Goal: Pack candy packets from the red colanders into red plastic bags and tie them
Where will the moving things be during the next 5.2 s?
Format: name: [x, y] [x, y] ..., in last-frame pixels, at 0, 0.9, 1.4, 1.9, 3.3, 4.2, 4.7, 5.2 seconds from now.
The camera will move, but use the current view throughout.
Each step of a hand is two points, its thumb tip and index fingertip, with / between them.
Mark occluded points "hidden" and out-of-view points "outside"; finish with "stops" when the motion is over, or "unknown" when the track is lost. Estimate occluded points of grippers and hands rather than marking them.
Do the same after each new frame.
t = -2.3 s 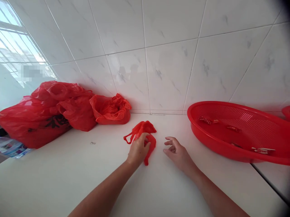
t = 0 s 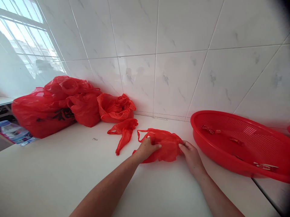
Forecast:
red plastic bag with handles: [163, 145] [162, 145] [163, 139] [160, 138] [177, 151] [167, 154] [177, 166] [163, 166]
left hand: [162, 146]/[161, 144] [146, 133]/[148, 134] [154, 140]/[158, 139] [140, 135]/[138, 140] [156, 149]/[159, 145] [142, 131]/[140, 135] [170, 170]/[171, 174] [159, 169]/[164, 155]
right hand: [180, 144]/[177, 144] [185, 140]/[186, 144] [163, 152]/[167, 147] [185, 144]/[185, 143] [187, 141]/[184, 146] [182, 161]/[183, 166] unknown

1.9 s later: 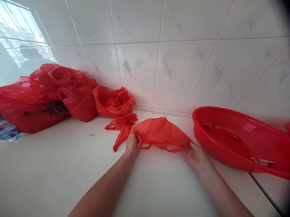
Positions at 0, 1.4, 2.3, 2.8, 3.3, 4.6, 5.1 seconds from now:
red plastic bag with handles: [161, 134] [180, 149] [169, 151] [180, 163] [165, 164] [172, 161] [176, 160]
left hand: [140, 132]/[138, 136] [158, 146]/[161, 141] [143, 127]/[140, 131] [173, 167]/[173, 171] [160, 165]/[165, 151] [158, 157]/[167, 143] [169, 170]/[173, 171]
right hand: [186, 140]/[186, 140] [192, 138]/[188, 143] [184, 158]/[185, 163] unknown

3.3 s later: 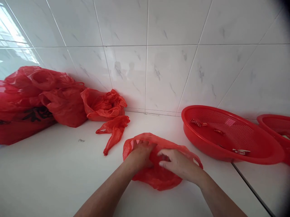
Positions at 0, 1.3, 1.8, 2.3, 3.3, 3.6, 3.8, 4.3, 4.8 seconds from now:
red plastic bag with handles: [156, 163] [162, 159] [166, 158] [157, 149] [151, 147] stops
red plastic colander: [227, 135] [227, 135] [227, 135] [228, 133] [250, 141] [252, 141] [256, 142] [256, 144] [238, 144]
handful of candy packets: [218, 133] [218, 133] [218, 133] [218, 133] [225, 157] [221, 158] [219, 157] [233, 155] [240, 147]
left hand: [153, 165]/[157, 151] [151, 157]/[158, 142] [160, 169]/[164, 169] [159, 170]/[164, 172] [192, 143]/[186, 130] [192, 144]/[186, 130] [192, 145]/[186, 130] [197, 138]/[191, 128] [196, 135]/[191, 129]
right hand: [164, 164]/[159, 163] [182, 171]/[171, 161] [194, 134]/[189, 131] [220, 157]/[209, 155] [234, 163]/[238, 146] [224, 169]/[224, 149] [225, 166]/[223, 154] [236, 157]/[235, 147] [237, 142]/[231, 136]

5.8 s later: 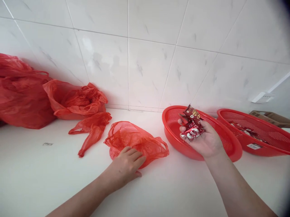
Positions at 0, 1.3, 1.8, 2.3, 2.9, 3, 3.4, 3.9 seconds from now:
red plastic bag with handles: [136, 143] [136, 151] [135, 152] [134, 152] [128, 152] [127, 152] [131, 153] [133, 155]
handful of candy packets: [192, 124] [133, 154] stops
red candy packet: hidden hidden hidden [182, 133] [136, 145] [135, 145] stops
left hand: [143, 170]/[144, 163] [109, 137]/[107, 132] [113, 139]/[111, 136] [111, 139]/[109, 134] [112, 139]/[110, 134] [111, 138]/[110, 134] [112, 138]/[111, 135] [113, 136]/[111, 129]
right hand: [197, 119]/[184, 116] [187, 133]/[186, 130] unknown

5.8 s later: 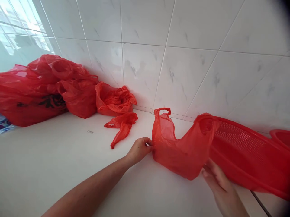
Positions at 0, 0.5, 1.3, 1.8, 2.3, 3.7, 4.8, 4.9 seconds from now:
red plastic bag with handles: [181, 151] [180, 150] [168, 148] [172, 148] [166, 142] [175, 156] [169, 155] [169, 155]
left hand: [154, 147]/[155, 149] [144, 144]/[145, 144] [147, 144]/[145, 145] [154, 156]/[149, 123] unknown

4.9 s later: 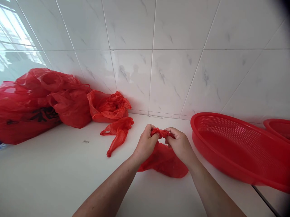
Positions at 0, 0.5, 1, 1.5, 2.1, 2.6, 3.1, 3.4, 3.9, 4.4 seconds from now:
red plastic bag with handles: [164, 159] [163, 155] [163, 148] [162, 153] [163, 155] [165, 154] [163, 158] [160, 156] stops
left hand: [158, 134]/[158, 135] [148, 134]/[154, 128] [144, 133]/[147, 129] [142, 168]/[148, 137] [160, 148]/[162, 150] [162, 153]/[158, 137] [148, 140]/[154, 136] [145, 137]/[147, 141] [144, 136]/[144, 143] [150, 138]/[149, 138]
right hand: [166, 136]/[162, 136] [173, 130]/[169, 129] [180, 133]/[176, 134] [177, 149]/[170, 139] [163, 149]/[160, 149] [172, 141]/[164, 142] [173, 140]/[169, 142] [178, 137]/[177, 141] [177, 141]/[172, 137] [172, 145]/[170, 141]

